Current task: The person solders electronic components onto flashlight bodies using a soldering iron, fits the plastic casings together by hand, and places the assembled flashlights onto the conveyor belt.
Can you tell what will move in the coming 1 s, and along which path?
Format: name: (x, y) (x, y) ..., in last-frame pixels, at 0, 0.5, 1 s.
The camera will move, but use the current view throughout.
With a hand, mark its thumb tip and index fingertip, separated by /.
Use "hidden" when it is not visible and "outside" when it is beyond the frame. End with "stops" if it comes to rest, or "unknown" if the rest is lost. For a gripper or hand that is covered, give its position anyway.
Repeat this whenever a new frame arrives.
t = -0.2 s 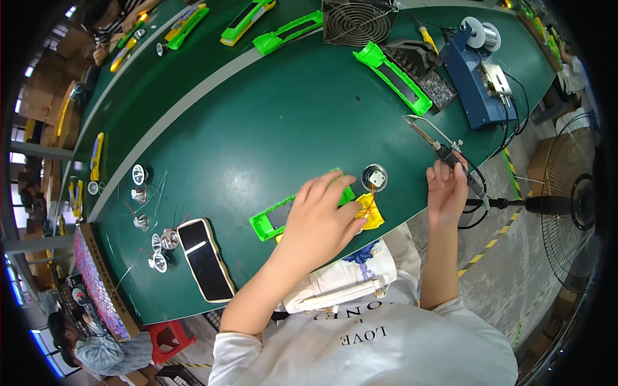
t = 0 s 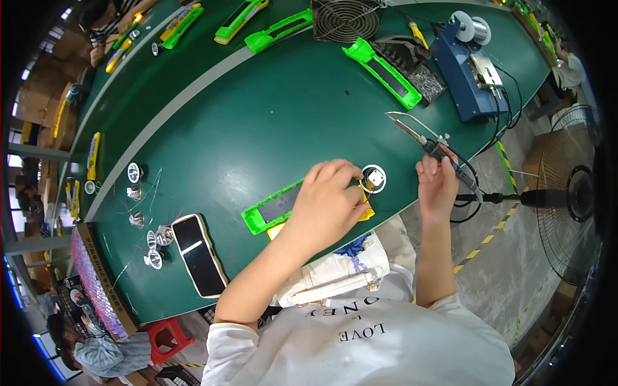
left hand: (363, 208)/(360, 200) (345, 209)/(345, 203) (350, 206)/(352, 200)

